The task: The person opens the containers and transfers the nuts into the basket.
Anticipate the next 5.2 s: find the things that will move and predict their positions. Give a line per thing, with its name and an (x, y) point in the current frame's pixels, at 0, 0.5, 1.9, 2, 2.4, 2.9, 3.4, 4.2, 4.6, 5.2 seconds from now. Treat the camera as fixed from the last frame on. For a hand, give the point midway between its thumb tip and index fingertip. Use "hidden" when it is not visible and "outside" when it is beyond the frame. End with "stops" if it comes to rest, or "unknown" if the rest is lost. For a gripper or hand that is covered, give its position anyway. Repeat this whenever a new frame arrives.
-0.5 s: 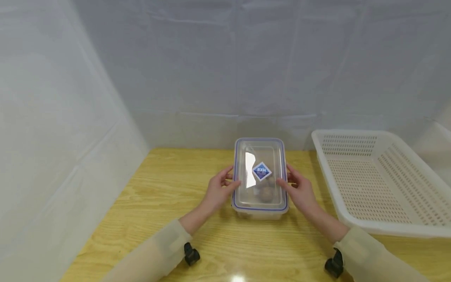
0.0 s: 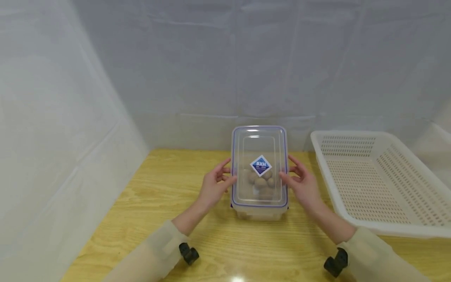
clear plastic lid with blue seal: (260, 166) (259, 159) (251, 173) (251, 177) (255, 184) (256, 185) (255, 187) (255, 182) (254, 179) (251, 180)
left hand: (228, 167) (226, 162) (219, 166) (219, 165) (220, 163) (229, 169) (229, 173) (227, 174) (225, 172) (223, 174)
right hand: (277, 163) (275, 160) (278, 174) (277, 175) (277, 181) (279, 184) (277, 185) (278, 178) (281, 164) (269, 170)

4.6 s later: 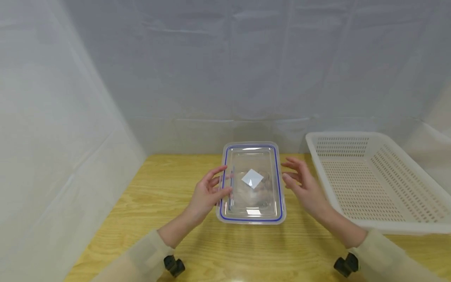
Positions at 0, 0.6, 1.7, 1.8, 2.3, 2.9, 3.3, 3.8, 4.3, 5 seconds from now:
clear plastic lid with blue seal: (252, 181) (248, 182) (210, 188) (208, 188) (191, 186) (179, 193) (179, 202) (179, 206) stops
left hand: (222, 176) (220, 178) (186, 183) (184, 183) (169, 182) (158, 190) (159, 198) (159, 203) (158, 206) (153, 199)
right hand: (277, 166) (266, 172) (229, 179) (226, 179) (207, 177) (192, 184) (192, 197) (191, 202) (191, 205) (194, 200)

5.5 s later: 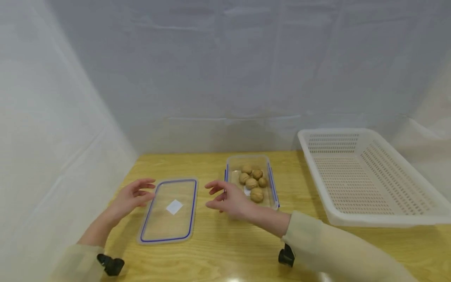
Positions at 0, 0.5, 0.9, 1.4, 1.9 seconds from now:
left hand: (152, 185) (175, 173) (197, 170) (213, 173) (221, 180)
right hand: (201, 194) (226, 182) (239, 178) (251, 173) (253, 171)

